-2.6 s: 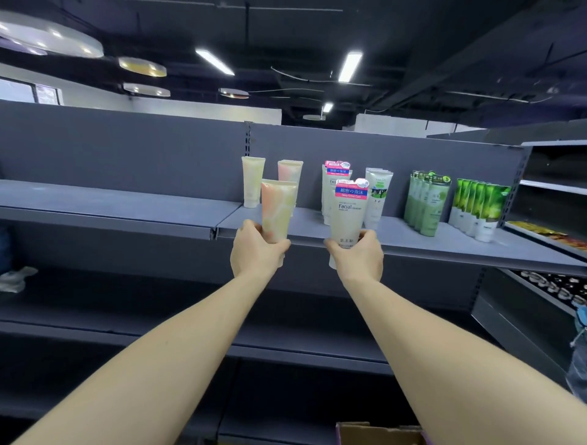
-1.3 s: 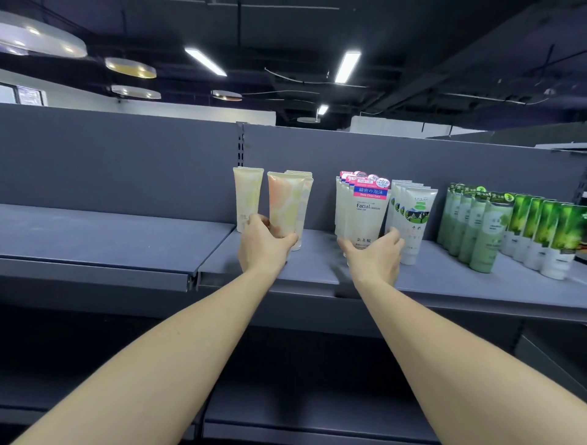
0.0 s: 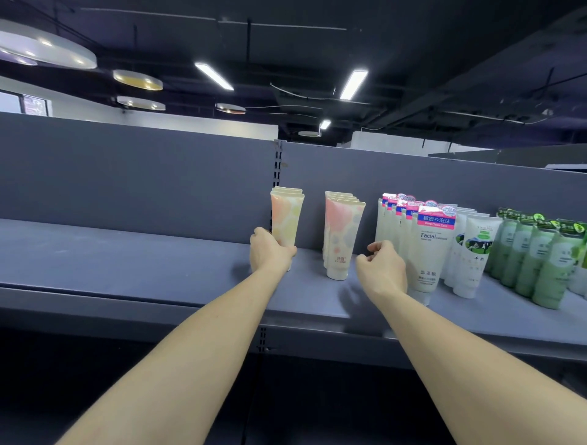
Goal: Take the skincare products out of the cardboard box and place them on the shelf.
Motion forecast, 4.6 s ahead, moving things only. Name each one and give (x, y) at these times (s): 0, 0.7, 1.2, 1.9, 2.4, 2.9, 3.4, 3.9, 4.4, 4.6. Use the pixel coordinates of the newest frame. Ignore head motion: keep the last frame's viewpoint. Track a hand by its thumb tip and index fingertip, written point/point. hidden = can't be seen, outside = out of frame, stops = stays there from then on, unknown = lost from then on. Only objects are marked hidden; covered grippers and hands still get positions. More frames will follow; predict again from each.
left hand: (292, 246)/(270, 240) (293, 245)/(267, 235) (291, 246)/(282, 248) (423, 367)/(417, 376) outside outside outside outside outside outside
right hand: (367, 255)/(371, 247) (360, 252)/(363, 244) (368, 264)/(371, 256) (520, 392)/(519, 386) outside outside outside outside outside outside

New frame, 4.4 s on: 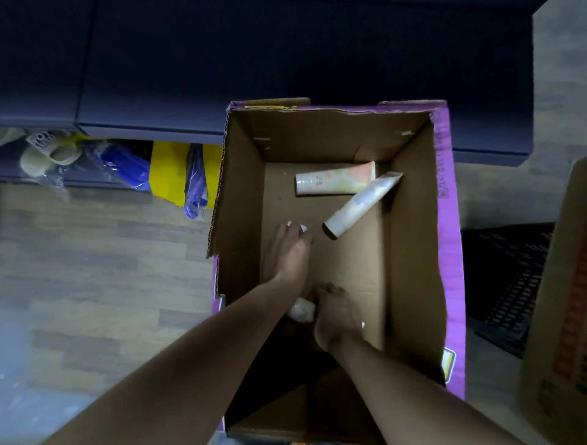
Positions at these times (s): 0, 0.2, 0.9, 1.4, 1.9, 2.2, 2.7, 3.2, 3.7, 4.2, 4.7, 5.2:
white facial wash tube with pink and blue label: (291, 251) (286, 249) (307, 268) (309, 248) (300, 248) (300, 245) (301, 232) (297, 204) (265, 139) hidden hidden hidden
peach and yellow tube: (321, 317) (333, 304) (349, 282) (338, 270) (348, 269) (347, 269) (360, 261) (388, 236) (549, 202) hidden hidden hidden
left hand: (306, 247)/(313, 239) (295, 252)/(305, 229) (297, 264)/(293, 238) (314, 270)/(290, 244) (310, 281)/(282, 255) (311, 279)/(282, 251) (311, 275)/(280, 245) (319, 259)/(264, 221) (308, 247)/(206, 176) unknown
right hand: (313, 316)/(308, 296) (323, 292)/(339, 285) (358, 295)/(354, 268) (335, 289)/(361, 270) (334, 290)/(354, 281) (334, 290)/(361, 281) (335, 281)/(372, 280) (350, 260)/(395, 258) (446, 255)/(541, 237) unknown

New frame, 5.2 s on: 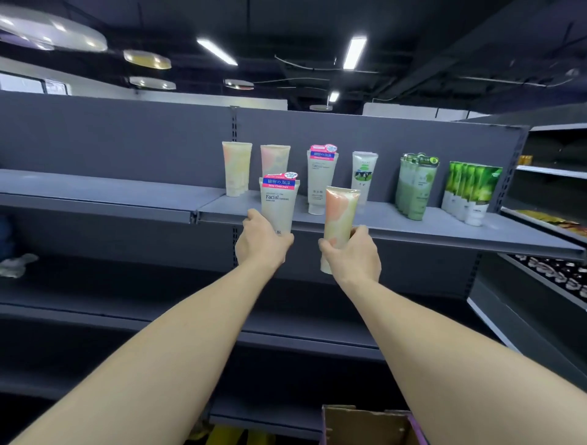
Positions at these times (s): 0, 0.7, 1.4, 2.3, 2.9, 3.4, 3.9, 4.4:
white facial wash tube with pink and blue label: (277, 212) (210, 172) (194, 157) (193, 156) (192, 158) (204, 161) (254, 170) (310, 184)
peach and yellow tube: (338, 226) (258, 182) (238, 172) (229, 170) stops
left hand: (285, 234)/(260, 224) (219, 192)/(195, 184) (203, 174)/(181, 166) (200, 172)/(181, 165) (198, 173)/(180, 167) (213, 178)/(191, 171) (264, 191)/(240, 182) (321, 206)/(296, 195)
right hand: (323, 238)/(346, 236) (245, 192)/(267, 190) (227, 180)/(246, 179) (217, 179)/(238, 177) (216, 179)/(240, 178) (248, 185)/(253, 185) (306, 208)/(309, 209) (354, 228)/(358, 227)

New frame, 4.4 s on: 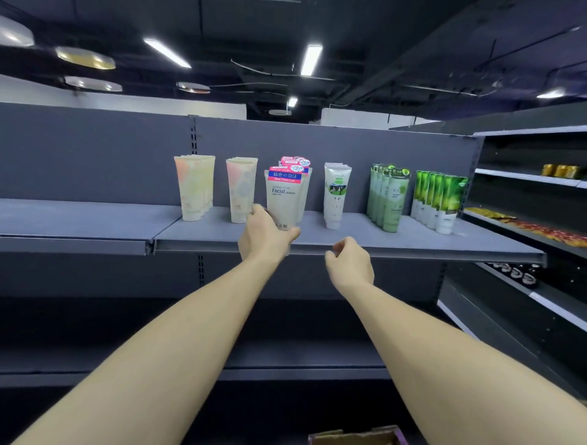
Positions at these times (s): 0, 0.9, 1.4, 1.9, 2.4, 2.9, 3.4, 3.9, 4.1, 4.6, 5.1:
white facial wash tube with pink and blue label: (283, 204) (296, 195) (296, 202) stops
left hand: (297, 228)/(268, 217) (308, 218)/(282, 209) (315, 243)/(304, 245) (340, 360)/(340, 361) (348, 424)/(348, 424) outside outside outside outside outside outside
right hand: (334, 249)/(337, 247) (348, 224)/(349, 226) (364, 270)/(367, 267) (382, 338)/(384, 333) (380, 400)/(383, 394) outside outside outside outside outside outside

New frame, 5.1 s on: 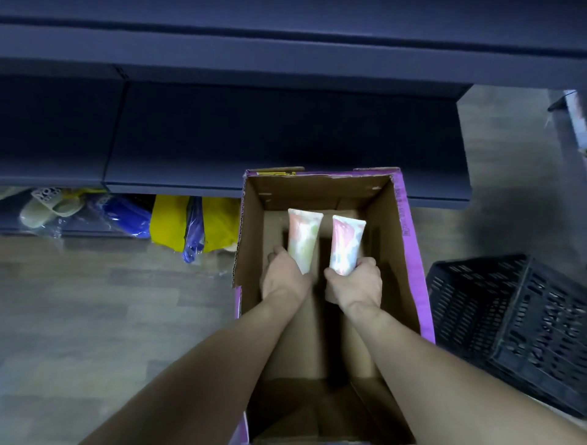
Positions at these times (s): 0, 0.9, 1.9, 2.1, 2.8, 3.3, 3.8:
peach and yellow tube: (303, 243) (237, 187) hidden hidden hidden hidden hidden
pink and blue patterned tube: (345, 250) (450, 334) hidden hidden hidden hidden hidden
left hand: (309, 273)/(283, 254) (275, 264)/(199, 230) unknown
right hand: (329, 269)/(353, 265) (349, 258)/(421, 230) unknown

